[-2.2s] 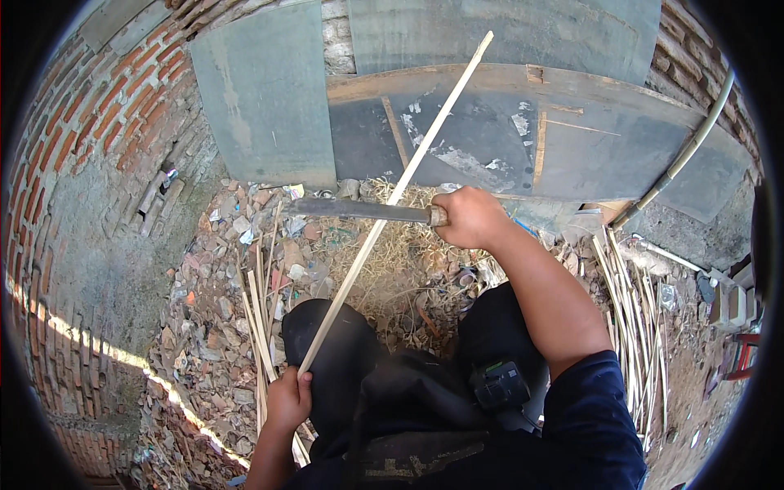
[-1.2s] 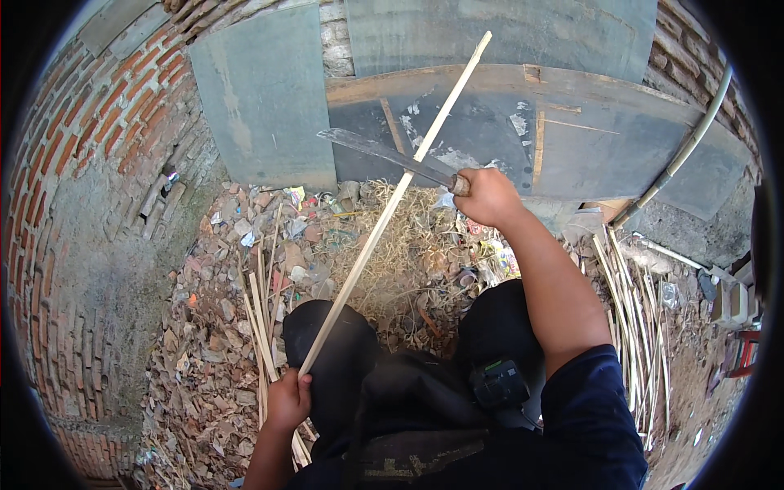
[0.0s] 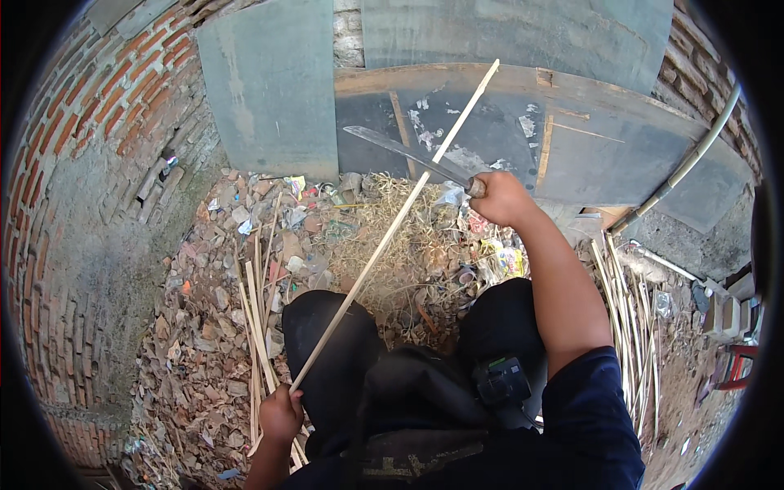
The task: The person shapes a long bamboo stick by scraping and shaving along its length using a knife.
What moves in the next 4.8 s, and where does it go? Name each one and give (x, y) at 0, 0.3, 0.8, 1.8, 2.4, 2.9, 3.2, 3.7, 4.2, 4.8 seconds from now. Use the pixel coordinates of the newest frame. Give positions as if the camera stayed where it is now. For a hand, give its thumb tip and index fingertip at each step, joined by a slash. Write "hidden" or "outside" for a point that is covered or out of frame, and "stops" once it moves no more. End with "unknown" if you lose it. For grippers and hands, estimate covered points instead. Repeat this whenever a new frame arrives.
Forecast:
long bamboo strip: (388, 236) (389, 239) (404, 248) (376, 232) (381, 248) (390, 245) (389, 247) (387, 249) (387, 248) (377, 257)
long knife with wooden handle: (424, 162) (406, 182) (400, 205) (376, 218) (383, 210) (389, 203) (393, 200) (427, 159) (425, 166) (422, 177)
left hand: (299, 392)/(289, 391) (295, 394)/(287, 392) (297, 394)/(289, 394) (298, 390)/(293, 401) (292, 389)/(287, 399) (290, 390)/(284, 398) (289, 389)/(283, 398) (292, 388)/(285, 398) (289, 389)/(283, 399) (269, 401)/(265, 413)
right hand: (476, 204)/(474, 194) (461, 218)/(458, 207) (465, 232)/(463, 219) (446, 233)/(444, 218) (446, 233)/(444, 222) (455, 225)/(453, 213) (463, 219)/(462, 207) (476, 201)/(475, 189) (478, 200)/(478, 188) (479, 207)/(475, 193)

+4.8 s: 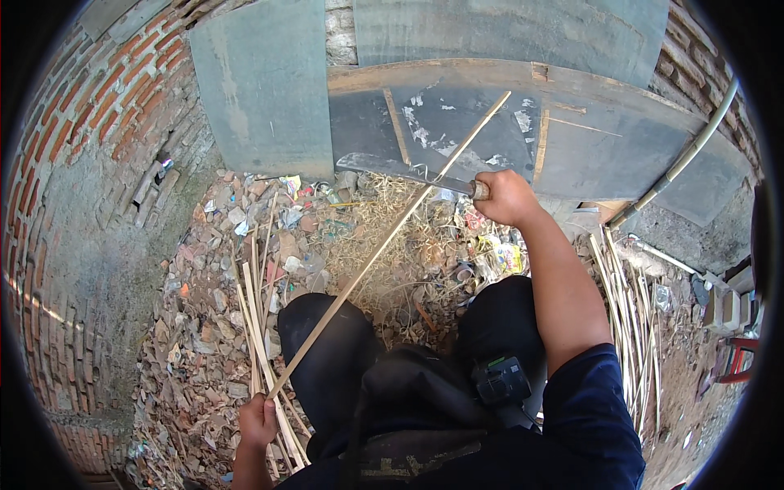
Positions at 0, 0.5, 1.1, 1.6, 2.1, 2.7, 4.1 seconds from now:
long bamboo strip: (377, 255) (375, 268) (368, 275) (367, 272) (365, 275) (362, 281) (366, 239)
long knife with wooden handle: (423, 175) (455, 155) (441, 173) (465, 156) (469, 150) (451, 169) (456, 142)
left hand: (270, 400)/(266, 412) (264, 403)/(254, 414) (252, 408)/(244, 418) (238, 396)/(243, 413) (236, 396)/(240, 415) (232, 399)/(237, 417) (280, 393)/(275, 407)
right hand: (481, 205)/(476, 191) (497, 196)/(497, 184) (493, 203)/(492, 189) (500, 196)/(500, 182) (510, 193)/(512, 182) (502, 202)/(502, 190) (490, 189)/(494, 180)

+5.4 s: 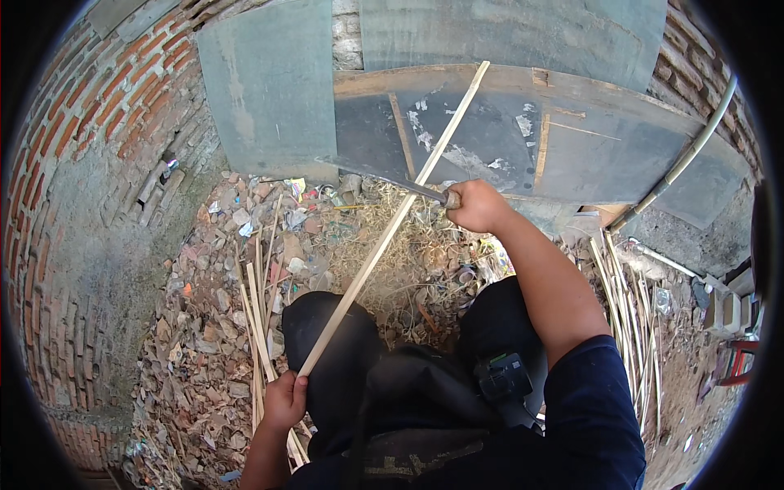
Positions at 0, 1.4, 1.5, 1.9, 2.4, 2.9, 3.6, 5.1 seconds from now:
long knife with wooden handle: (404, 185) (377, 232) (372, 234) (367, 238) (364, 224) (360, 245) (374, 203) (411, 176)
left hand: (304, 378)/(298, 390) (306, 382)/(297, 395) (308, 377)/(297, 391) (307, 370)/(297, 385) (305, 374)/(296, 388) (304, 376)/(294, 391) (300, 374)/(295, 388) (293, 390)/(288, 405)
right hand: (452, 219)/(448, 203) (442, 241)/(439, 225) (437, 240)/(434, 225) (429, 246)/(427, 233) (426, 242)/(425, 228) (430, 237)/(429, 224) (433, 230)/(430, 217) (460, 210)/(457, 195)

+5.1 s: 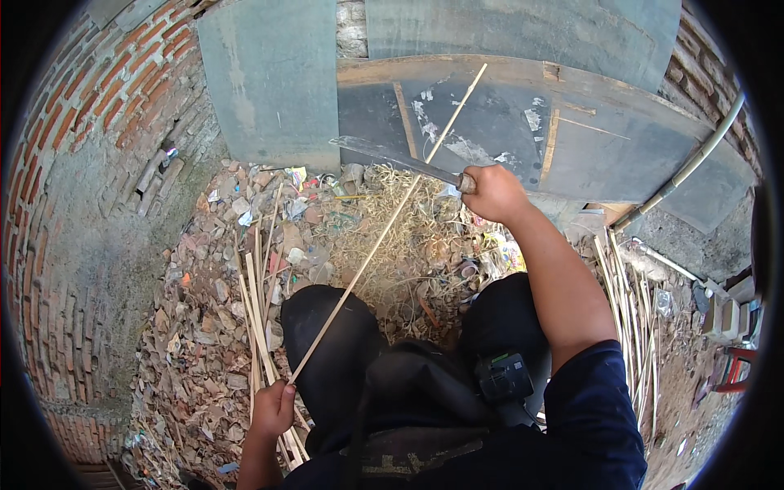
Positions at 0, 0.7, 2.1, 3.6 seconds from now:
long knife with wooden handle: (416, 167) (395, 213) (386, 224) (371, 212)
right hand: (466, 203)/(464, 187) (464, 220)/(458, 204) (450, 236)/(446, 218) (442, 232)/(437, 218)

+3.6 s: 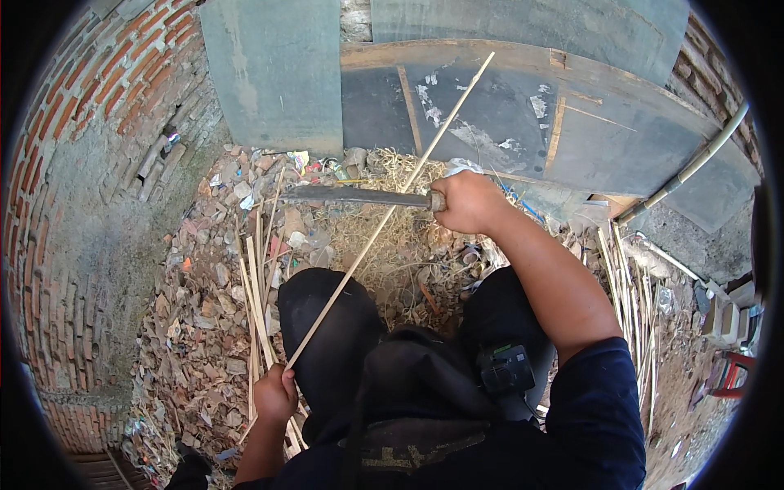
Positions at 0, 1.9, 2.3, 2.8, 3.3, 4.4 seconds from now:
long knife with wooden handle: (375, 196) (397, 171) (403, 163) (411, 177) (405, 178) (416, 172)
right hand: (446, 217)/(441, 203) (457, 196)/(457, 184) (465, 185)/(464, 173) (477, 190)/(473, 178) (475, 194)/(473, 181) (467, 203)/(465, 191)

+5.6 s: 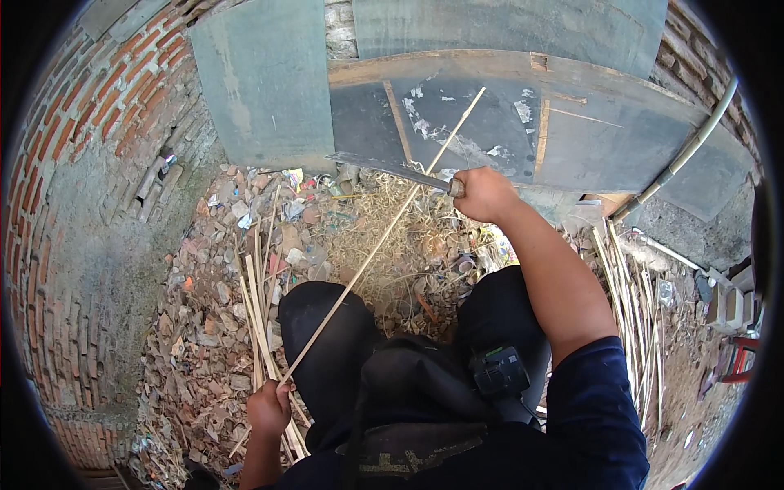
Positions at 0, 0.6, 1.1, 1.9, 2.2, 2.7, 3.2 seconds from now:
long bamboo strip: (379, 247) (384, 249) (388, 254) (407, 244) (394, 239) (381, 218) (217, 64)
long knife with wooden handle: (407, 174) (426, 156) (446, 145) (508, 109) (521, 109) (524, 103) (462, 108)
left hand: (286, 384)/(277, 391) (285, 382)/(274, 390) (281, 382)/(272, 389) (284, 383)/(273, 386) (283, 384)/(270, 389) (276, 378)/(266, 383) (224, 249)/(235, 247)
right hand: (462, 202)/(460, 190) (473, 195)/(471, 184) (485, 186)/(486, 172) (488, 162)/(487, 160) (493, 157)/(493, 156) (494, 152)/(497, 152) (458, 171)/(458, 166)

